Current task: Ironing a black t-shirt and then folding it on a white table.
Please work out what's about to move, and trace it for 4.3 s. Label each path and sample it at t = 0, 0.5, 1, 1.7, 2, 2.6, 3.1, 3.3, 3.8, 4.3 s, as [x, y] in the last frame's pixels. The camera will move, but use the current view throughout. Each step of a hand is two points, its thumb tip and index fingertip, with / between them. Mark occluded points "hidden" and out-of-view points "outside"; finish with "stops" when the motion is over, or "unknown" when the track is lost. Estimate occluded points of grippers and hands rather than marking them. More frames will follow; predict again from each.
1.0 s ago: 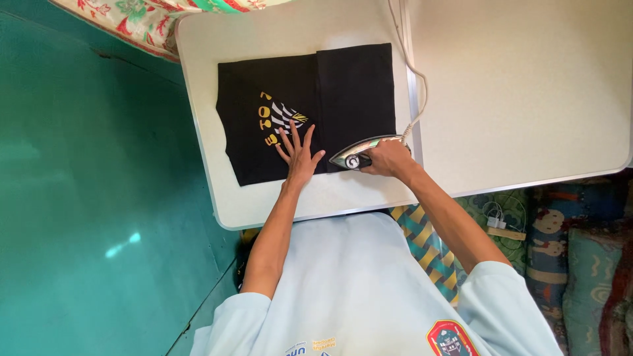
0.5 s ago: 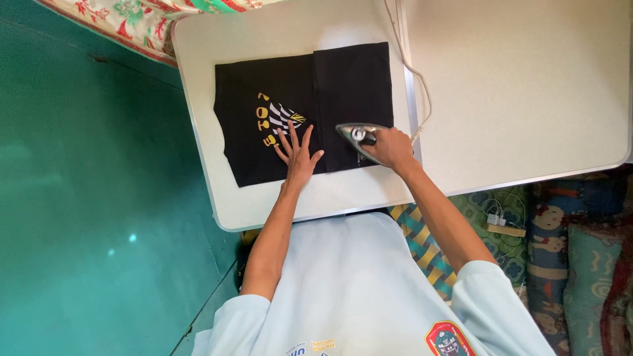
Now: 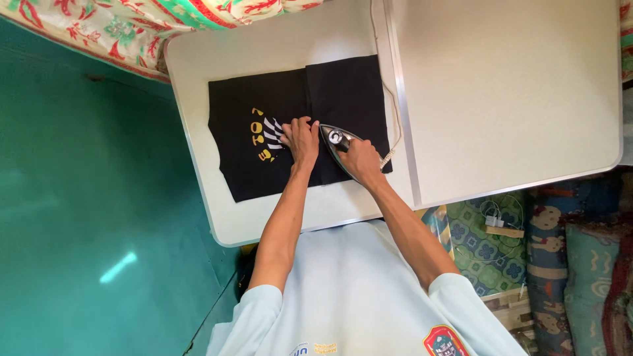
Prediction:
clothes iron: [345, 150] [364, 142] [348, 135] [385, 127] [354, 133] [374, 131] [390, 138] [367, 109] [349, 70] [385, 60]
left hand: [317, 123]/[310, 119] [313, 119]/[308, 118] [313, 120]/[312, 104] [313, 122]/[307, 101] [317, 124]/[309, 99] [328, 133]/[315, 110] [320, 145]/[314, 125] [313, 109]/[308, 88] [319, 91]/[310, 62] [343, 75]/[334, 47]
right hand: [336, 150]/[350, 151] [356, 138]/[369, 141] [340, 131]/[353, 132] [378, 121]/[389, 129] [351, 129]/[362, 131] [368, 125]/[378, 131] [383, 128]/[394, 138] [360, 105]/[370, 107] [340, 70]/[350, 58] [378, 50]/[392, 61]

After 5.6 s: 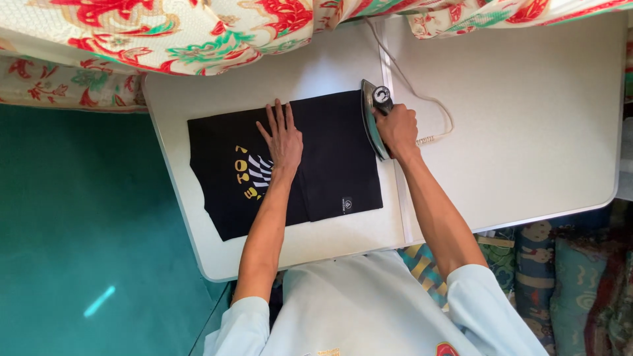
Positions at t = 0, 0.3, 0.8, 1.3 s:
clothes iron: [377, 117] [350, 133] [334, 178] [366, 181]
left hand: [296, 131]/[286, 103] [331, 141]/[317, 116] [291, 171]/[287, 147] [294, 177]/[289, 156]
right hand: [372, 110]/[388, 118] [346, 128]/[360, 133] [327, 177]/[339, 174] [358, 178]/[371, 180]

